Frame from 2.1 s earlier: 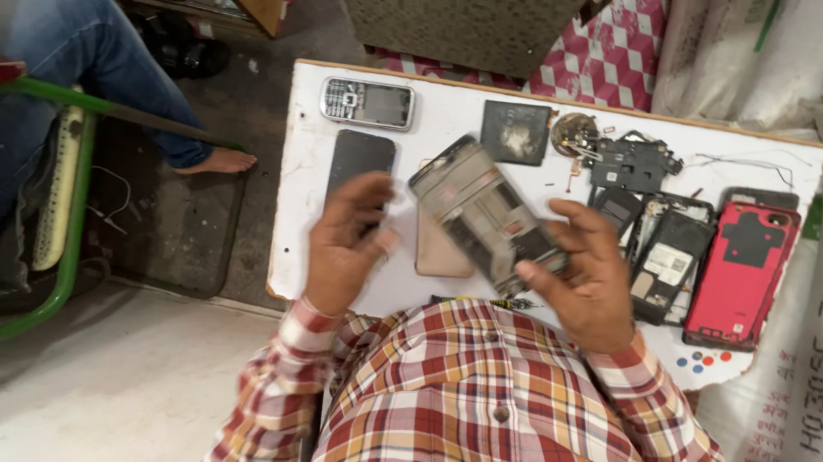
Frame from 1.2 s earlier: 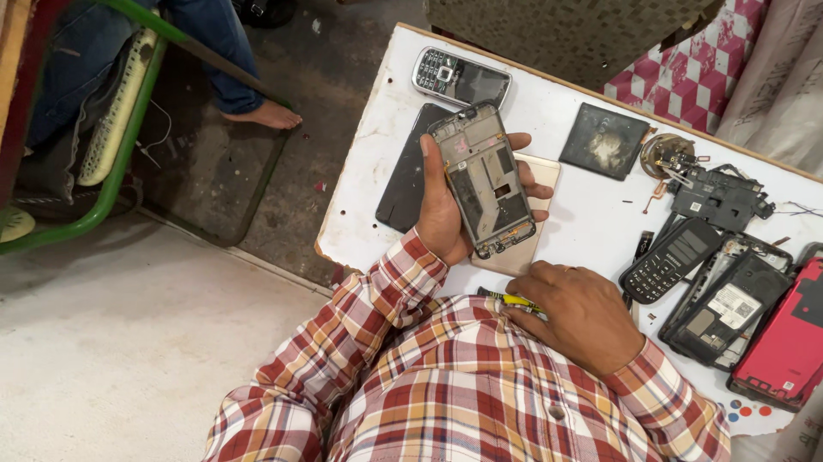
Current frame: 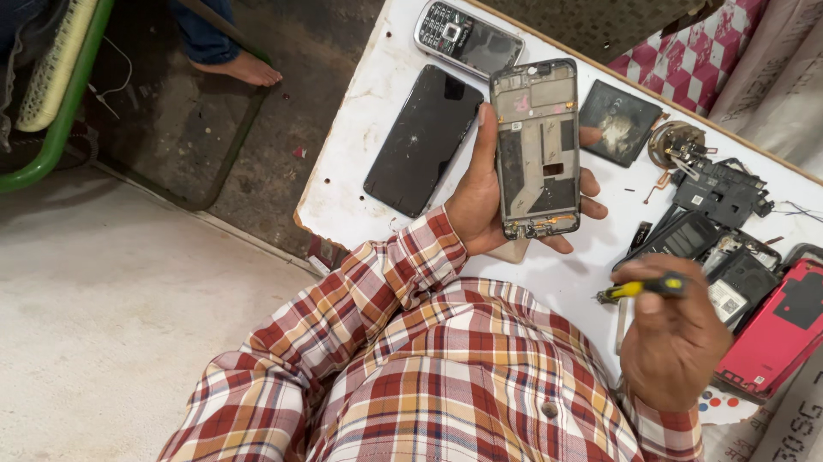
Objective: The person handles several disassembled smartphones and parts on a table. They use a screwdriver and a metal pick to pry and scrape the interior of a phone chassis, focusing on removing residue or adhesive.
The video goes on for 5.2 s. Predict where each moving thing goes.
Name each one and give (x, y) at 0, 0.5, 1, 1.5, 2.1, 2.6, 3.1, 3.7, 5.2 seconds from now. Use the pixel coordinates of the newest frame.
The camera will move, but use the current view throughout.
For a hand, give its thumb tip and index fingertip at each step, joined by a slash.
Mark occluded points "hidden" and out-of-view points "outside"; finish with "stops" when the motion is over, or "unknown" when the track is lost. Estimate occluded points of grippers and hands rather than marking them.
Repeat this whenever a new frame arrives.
grey and black phone chassis: (536, 149) (536, 149) (538, 155) (540, 152) (585, 162) (591, 160) (569, 153) (553, 140) (582, 173)
yellow and black screwdriver: (637, 289) (674, 289) (674, 284) (636, 275) (676, 281) (641, 287) (623, 305) (559, 286) (559, 286)
thin flat metal pick: (622, 322) (622, 322) (622, 322) (622, 322) (622, 322) (622, 322) (622, 322) (622, 322) (654, 297)
left hand: (473, 109)/(593, 136) (472, 110)/(592, 137) (479, 115)/(591, 151) (476, 109)/(592, 155) (575, 184)/(585, 164) (572, 205)/(586, 153) (551, 195)/(584, 141) (538, 148)/(588, 155) (534, 149)/(598, 182)
right hand: (651, 294)/(639, 281) (700, 307)/(714, 301) (697, 303)/(751, 303) (648, 288)/(679, 296) (691, 297)/(694, 296) (632, 290)/(645, 270) (619, 306)/(630, 297) (641, 324)/(653, 315) (656, 309)/(657, 300)

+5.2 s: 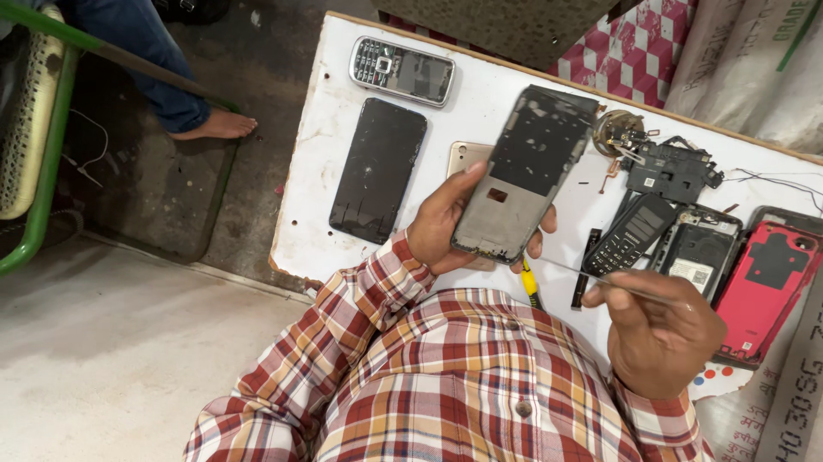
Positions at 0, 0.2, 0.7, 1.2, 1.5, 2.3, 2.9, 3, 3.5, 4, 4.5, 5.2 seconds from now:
grey and black phone chassis: (525, 176) (525, 181) (532, 207) (533, 219) (533, 220) (538, 209) (539, 204) (541, 203) (546, 216) stops
thin flat metal pick: (617, 284) (669, 311) (622, 315) (639, 242) (638, 234) (539, 294) (560, 282) (576, 264) (616, 258) (688, 223) (678, 226) (681, 225)
left hand: (475, 160)/(542, 182) (482, 164)/(546, 192) (493, 177)/(553, 219) (502, 179)/(552, 239) (504, 182)/(552, 244) (500, 175)/(541, 218) (498, 175)/(542, 220) (499, 176)/(543, 224) (514, 183)/(561, 233) stops
right hand: (621, 296)/(621, 286) (656, 306)/(659, 291) (585, 274)/(590, 262) (615, 210)/(618, 189) (613, 206)/(616, 182) (510, 264)/(508, 244) (517, 255)/(512, 236) (528, 247)/(525, 231) (598, 216)/(589, 204) (654, 187)/(653, 173) (646, 188)/(646, 176) (650, 188)/(648, 177)

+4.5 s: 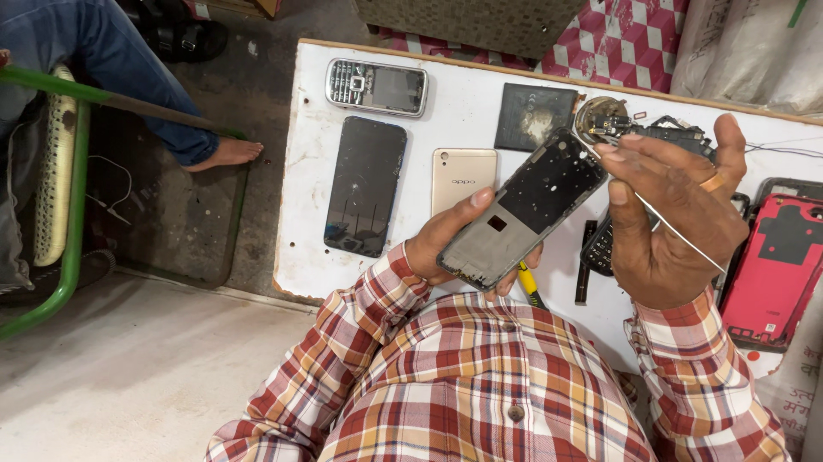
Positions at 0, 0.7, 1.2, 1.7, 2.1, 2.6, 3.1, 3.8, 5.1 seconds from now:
grey and black phone chassis: (522, 210) (522, 208) (520, 208) (521, 209) (518, 206) (523, 212) (486, 183) (498, 194) (500, 194)
thin flat metal pick: (651, 208) (654, 207) (651, 205) (656, 207) (655, 210) (657, 215) (674, 227) (663, 220) (668, 228)
left hand: (481, 186)/(540, 218) (478, 184)/(540, 219) (478, 185)/(538, 220) (476, 187)/(538, 220) (472, 181)/(535, 207) (480, 187)/(539, 218) (433, 166)/(515, 185) (445, 176)/(520, 198) (447, 177)/(523, 197)
right hand: (612, 172)/(610, 160) (616, 171)/(611, 160) (611, 173)/(610, 161) (614, 174)/(613, 160) (615, 178)/(612, 166) (614, 179)/(611, 170) (628, 192)/(622, 187) (619, 183)/(615, 171) (628, 188)/(625, 180)

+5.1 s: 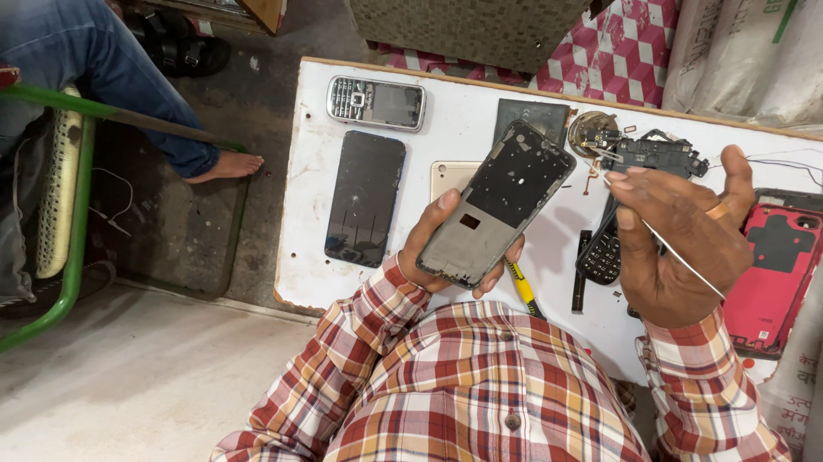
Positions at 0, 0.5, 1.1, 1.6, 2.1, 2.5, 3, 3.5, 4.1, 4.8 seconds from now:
grey and black phone chassis: (496, 205) (498, 206) (497, 204) (497, 202) (492, 197) (493, 194) (496, 195) (498, 200) (497, 194) (482, 179)
thin flat metal pick: (660, 239) (647, 236) (646, 235) (636, 255) (604, 277) (602, 267) (616, 268) (610, 267) (599, 277) (558, 292)
left hand: (444, 190)/(519, 208) (445, 191)/(519, 211) (445, 191)/(520, 211) (445, 188)/(519, 211) (439, 184)/(517, 205) (440, 182)/(514, 206) (442, 182)/(517, 204) (452, 190)/(520, 201) (455, 197)/(515, 202) (438, 178)/(503, 175)
right hand: (621, 200)/(617, 192) (612, 202)/(606, 187) (609, 204)/(606, 188) (592, 217)/(587, 211) (565, 237)/(562, 233) (571, 237)/(565, 230) (569, 240)/(562, 231) (565, 248)/(558, 238) (551, 257)/(541, 253) (522, 281)/(513, 274)

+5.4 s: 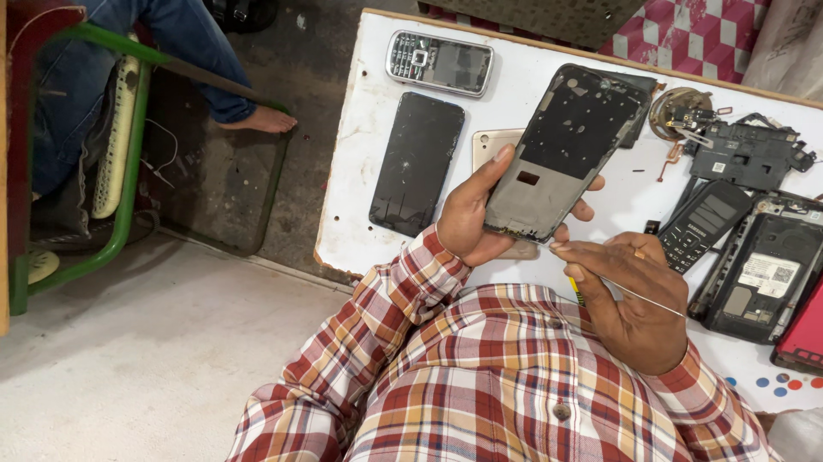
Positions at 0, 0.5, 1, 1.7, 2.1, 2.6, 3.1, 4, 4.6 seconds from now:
thin flat metal pick: (611, 281) (625, 290) (620, 289) (619, 289) (619, 289) (609, 284) (577, 279) (573, 285) (598, 290)
right hand: (569, 268)/(563, 252) (585, 275)/(579, 260) (581, 278)/(573, 263) (579, 277)/(571, 263) (580, 275)/(572, 263) (571, 275)/(565, 258) (543, 266)/(533, 248) (542, 271)/(532, 251) (568, 273)/(558, 252)

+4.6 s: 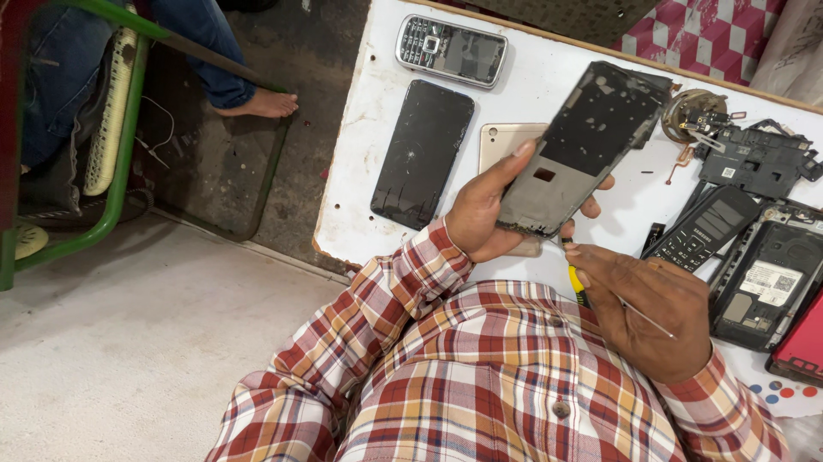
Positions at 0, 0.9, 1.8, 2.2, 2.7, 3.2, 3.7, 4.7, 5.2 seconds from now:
thin flat metal pick: (612, 291) (622, 293) (622, 293) (623, 293) (610, 285) (622, 291) (611, 288) (595, 286) (554, 278)
right hand: (582, 273)/(573, 251) (588, 274)/(579, 256) (585, 275)/(578, 255) (586, 274)/(579, 256) (575, 266)/(569, 249) (580, 273)/(574, 253) (573, 271)/(568, 252) (559, 268)/(554, 251) (523, 256)/(515, 236)

